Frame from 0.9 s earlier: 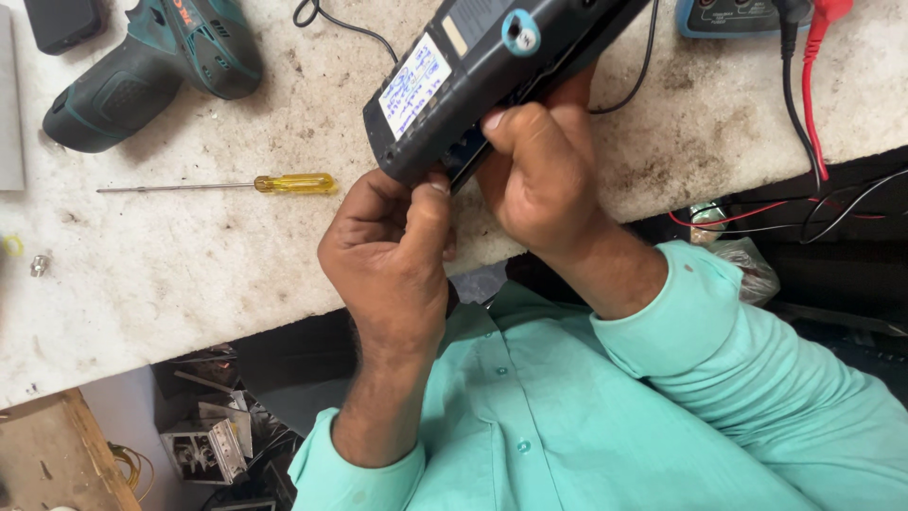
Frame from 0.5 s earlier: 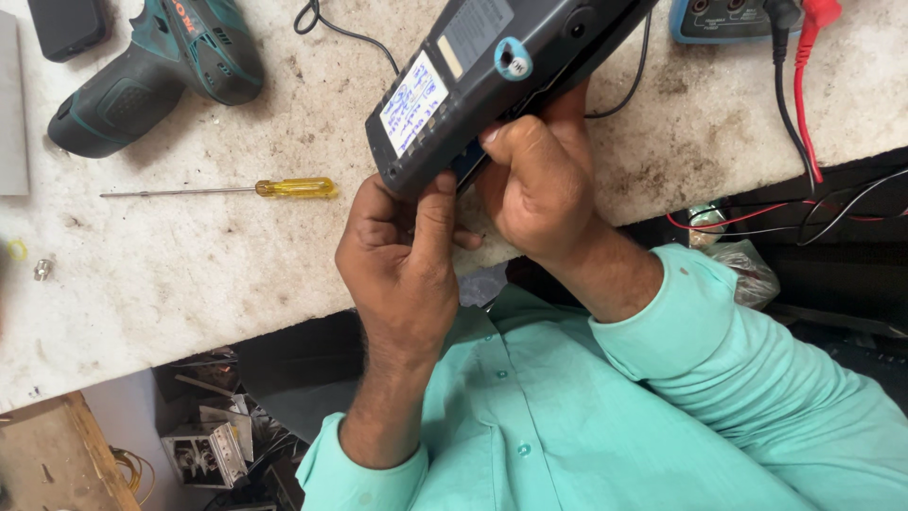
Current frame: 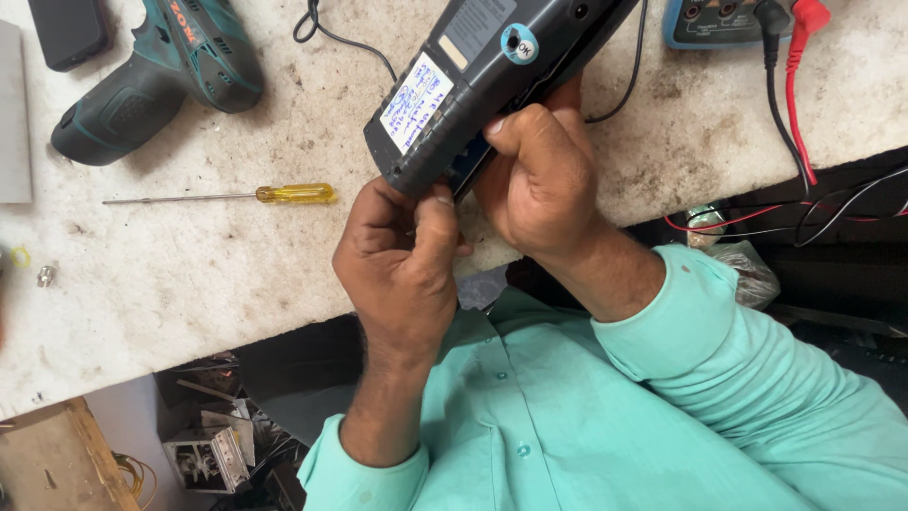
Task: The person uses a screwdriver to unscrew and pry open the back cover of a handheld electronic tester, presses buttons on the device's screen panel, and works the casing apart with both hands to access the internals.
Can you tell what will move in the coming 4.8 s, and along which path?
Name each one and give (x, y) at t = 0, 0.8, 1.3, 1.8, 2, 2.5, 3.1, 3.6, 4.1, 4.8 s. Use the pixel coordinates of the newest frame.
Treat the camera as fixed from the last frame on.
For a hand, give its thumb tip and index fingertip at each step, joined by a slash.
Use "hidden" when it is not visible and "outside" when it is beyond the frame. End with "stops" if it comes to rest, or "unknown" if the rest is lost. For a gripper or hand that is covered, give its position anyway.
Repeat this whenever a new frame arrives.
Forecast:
black handheld electronic tester: (504, 54) (506, 40) (499, 53) (499, 53) (450, 51) outside (360, 41) (403, 51) (416, 57) (442, 14)
left hand: (438, 192)/(440, 187) (452, 187)/(448, 188) (446, 187)/(442, 189) (440, 193)/(440, 188) (403, 182)/(399, 177) (273, 188)/(294, 201) (310, 210)/(323, 182) (356, 198)/(358, 176) (369, 187)/(368, 184) (313, 155)/(310, 144)
right hand: (502, 126)/(495, 66) (495, 123)/(497, 27) (490, 130)/(490, 49) (488, 130)/(487, 52) (446, 133)/(487, 12) (278, 169)/outside (349, 157)/outside (392, 131)/outside (406, 122)/(411, 27) (487, 53)/outside

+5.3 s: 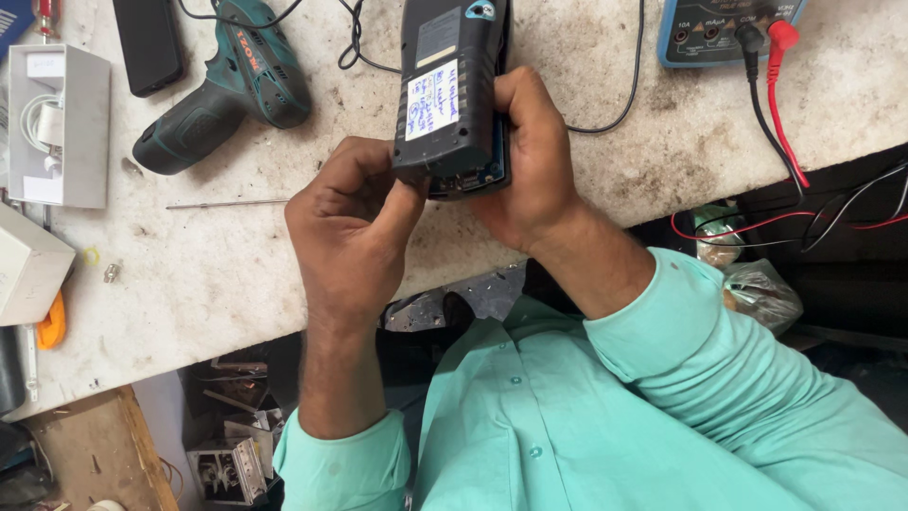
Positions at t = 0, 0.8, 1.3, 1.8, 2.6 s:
black handheld electronic tester: (454, 60) (449, 60) (445, 68) (443, 73) (438, 79)
left hand: (416, 169)/(415, 159) (415, 167)/(419, 152) (405, 170)/(411, 149) (397, 175)/(401, 154) (398, 183)/(399, 171)
right hand: (501, 80)/(450, 110) (498, 88)/(479, 124) (496, 92)/(475, 130) (488, 97)/(475, 140) (486, 95)/(461, 140)

